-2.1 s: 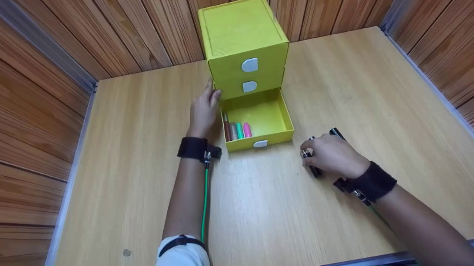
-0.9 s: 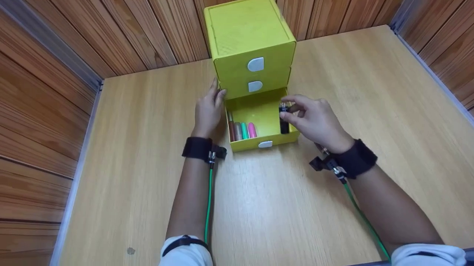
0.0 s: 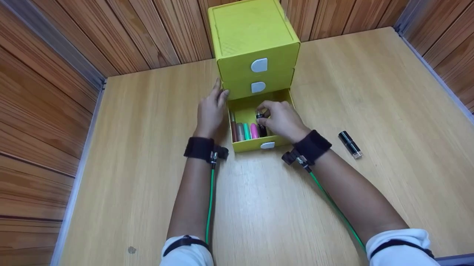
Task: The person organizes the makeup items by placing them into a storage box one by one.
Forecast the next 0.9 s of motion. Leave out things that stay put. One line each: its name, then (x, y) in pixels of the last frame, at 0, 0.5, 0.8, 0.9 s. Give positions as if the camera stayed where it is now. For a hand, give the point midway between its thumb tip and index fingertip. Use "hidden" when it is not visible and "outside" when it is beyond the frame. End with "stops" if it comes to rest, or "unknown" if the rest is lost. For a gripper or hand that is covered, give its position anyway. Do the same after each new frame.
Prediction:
right hand: (260, 117) (259, 126) stops

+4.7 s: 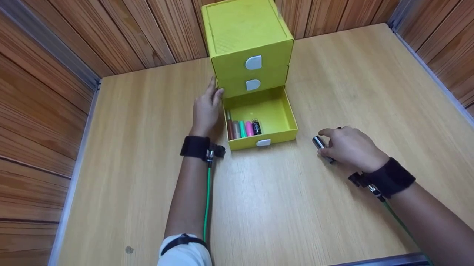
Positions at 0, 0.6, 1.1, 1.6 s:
slim black makeup tube: (323, 149) (321, 147) (319, 140) (303, 126)
right hand: (323, 144) (320, 140) (316, 133) (302, 119)

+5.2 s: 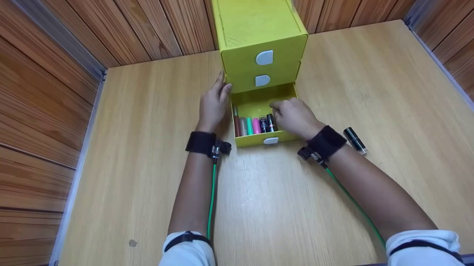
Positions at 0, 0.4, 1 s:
right hand: (275, 110) (285, 109) (328, 109)

